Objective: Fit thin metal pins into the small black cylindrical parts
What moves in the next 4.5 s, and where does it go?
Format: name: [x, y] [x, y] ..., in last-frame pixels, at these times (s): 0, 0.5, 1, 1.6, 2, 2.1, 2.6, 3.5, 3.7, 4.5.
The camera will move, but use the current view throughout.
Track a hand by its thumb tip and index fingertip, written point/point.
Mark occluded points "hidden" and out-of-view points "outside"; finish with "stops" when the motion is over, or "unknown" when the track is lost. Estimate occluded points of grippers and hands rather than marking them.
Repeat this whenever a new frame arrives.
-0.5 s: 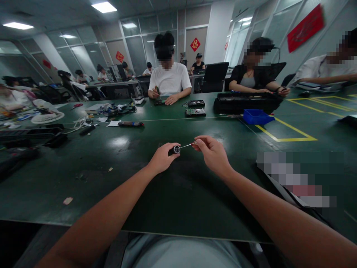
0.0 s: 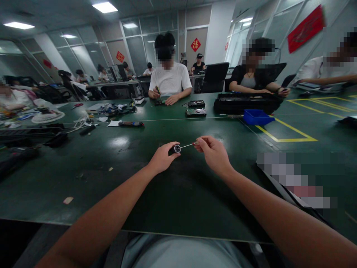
right hand: [198, 138]/[196, 142] [193, 141]/[202, 154] [195, 144]/[191, 147] [195, 142]/[194, 143] [203, 135]/[199, 141] [203, 135]/[200, 141] [199, 138]/[196, 141] [196, 142]/[192, 141] [196, 144]/[191, 142] [206, 134]/[202, 140]

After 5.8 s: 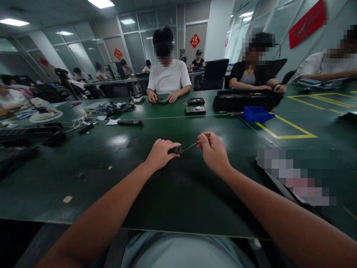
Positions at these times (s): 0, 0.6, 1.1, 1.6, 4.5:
small black cylindrical part: [176, 150] [168, 139] [190, 159] [190, 158] hidden
left hand: [179, 155]/[181, 145] [172, 139]/[173, 134] [194, 163]/[196, 158] [194, 163]/[193, 160] unknown

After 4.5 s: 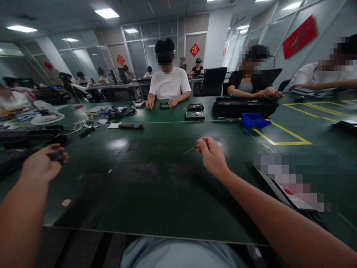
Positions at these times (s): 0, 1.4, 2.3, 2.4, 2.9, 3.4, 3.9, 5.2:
small black cylindrical part: hidden [177, 160] [175, 153] stops
right hand: [200, 140]/[197, 144] [196, 142]/[195, 149] [194, 143]/[193, 146] [193, 144]/[196, 152] [192, 145]/[200, 155] [192, 149]/[191, 148] [194, 145]/[190, 142] [200, 138]/[196, 144]

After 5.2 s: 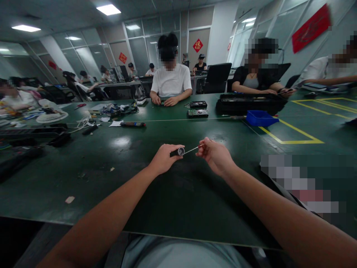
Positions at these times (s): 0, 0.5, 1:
right hand: [204, 137]/[201, 143] [202, 138]/[199, 142] [196, 142]/[205, 154]

